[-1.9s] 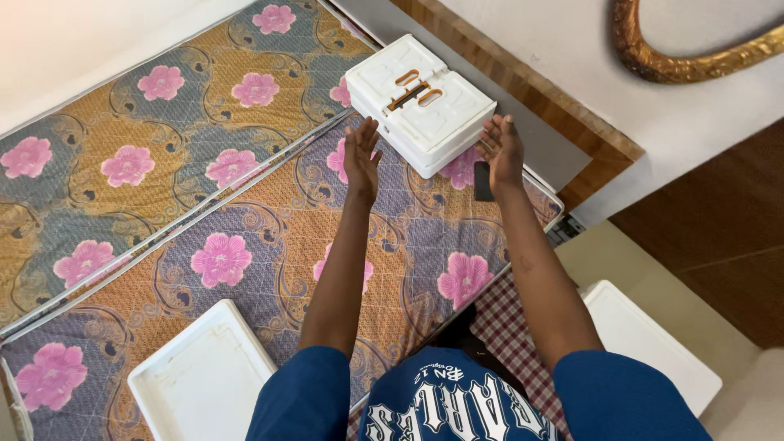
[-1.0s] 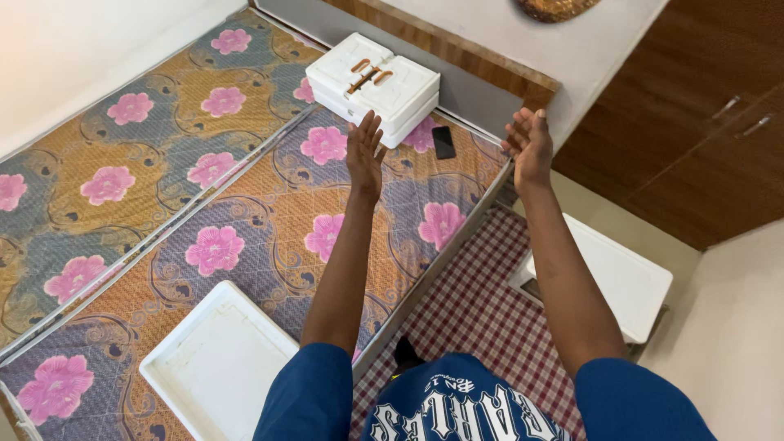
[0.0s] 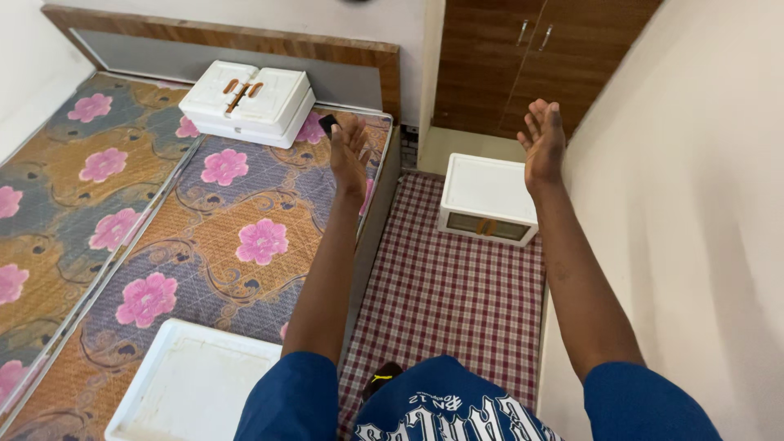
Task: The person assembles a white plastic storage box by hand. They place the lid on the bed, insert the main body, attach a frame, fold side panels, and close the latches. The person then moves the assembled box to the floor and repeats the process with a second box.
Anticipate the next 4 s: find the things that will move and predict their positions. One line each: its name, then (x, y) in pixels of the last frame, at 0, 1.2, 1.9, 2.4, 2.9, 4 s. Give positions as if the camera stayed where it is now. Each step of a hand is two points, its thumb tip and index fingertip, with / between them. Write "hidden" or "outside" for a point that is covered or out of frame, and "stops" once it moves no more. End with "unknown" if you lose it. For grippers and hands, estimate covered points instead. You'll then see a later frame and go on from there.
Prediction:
white storage box with tinted doors and orange handles: (490, 198) (490, 198) (490, 198) (490, 198) (484, 213) (484, 206)
left hand: (333, 134)/(352, 122) (384, 156)/(403, 152) (444, 199)/(446, 195) (444, 218)/(442, 214) (444, 219)/(443, 214) (444, 233)/(451, 216)
right hand: (554, 111)/(539, 103) (593, 189)/(587, 179) (581, 209)/(577, 202) (539, 232)/(541, 226) (512, 236)/(520, 230) (500, 243)/(506, 227)

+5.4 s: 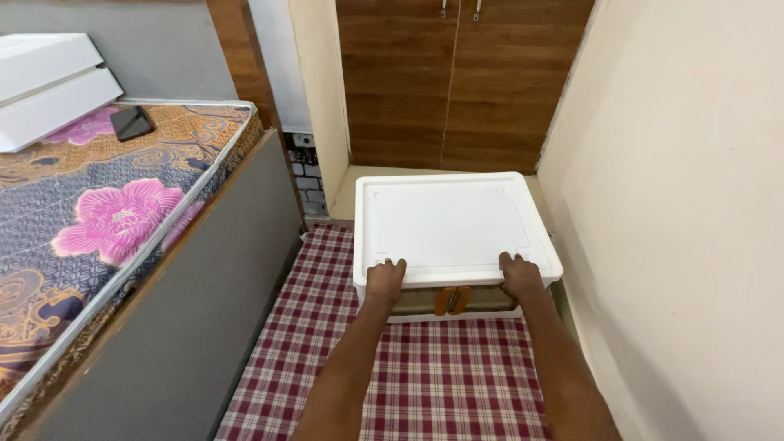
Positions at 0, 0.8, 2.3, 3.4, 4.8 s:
white storage box with tinted doors and orange handles: (451, 241) (452, 267) (442, 300) (443, 301) (441, 286)
left hand: (393, 280)/(396, 269) (379, 318)/(385, 305) (356, 346)/(364, 330) (374, 345)/(310, 326) (320, 318)/(325, 325)
right hand: (506, 286)/(508, 267) (509, 334)/(505, 309) (494, 368)/(500, 345) (536, 336)/(580, 342) (591, 322)/(579, 337)

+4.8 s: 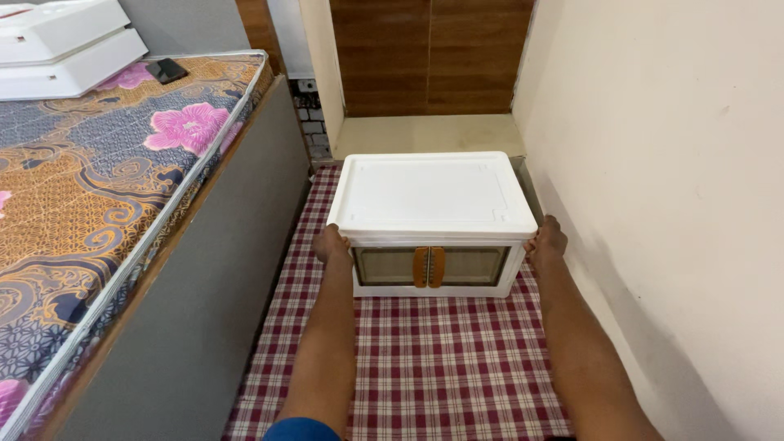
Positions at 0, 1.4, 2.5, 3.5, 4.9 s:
white storage box with tinted doors and orange handles: (432, 218) (431, 219) (428, 224) (426, 222) (415, 130)
left hand: (335, 229)/(339, 235) (336, 228)/(329, 241) (342, 229)/(337, 247) (340, 232)/(337, 231) (267, 139)/(268, 138)
right hand: (548, 215)/(539, 228) (529, 218)/(530, 230) (515, 228)/(523, 237) (516, 230)/(516, 233) (561, 128)/(561, 131)

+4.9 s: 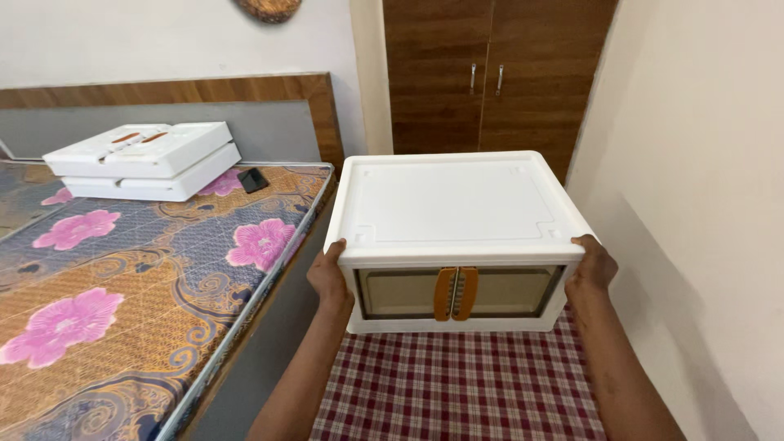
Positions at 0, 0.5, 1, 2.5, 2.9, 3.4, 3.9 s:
white storage box with tinted doors and orange handles: (456, 235) (398, 188) (314, 158) (134, 236) (112, 242) (113, 226) (114, 225)
left hand: (341, 240)/(340, 237) (263, 206)/(268, 210) (177, 195)/(183, 202) (3, 377)/outside outside outside outside
right hand: (578, 238)/(580, 238) (513, 154)/(516, 156) (421, 109)/(420, 115) (242, 162)/(243, 166) (226, 170)/(226, 175) (220, 173)/(217, 174) (216, 175)/(214, 175)

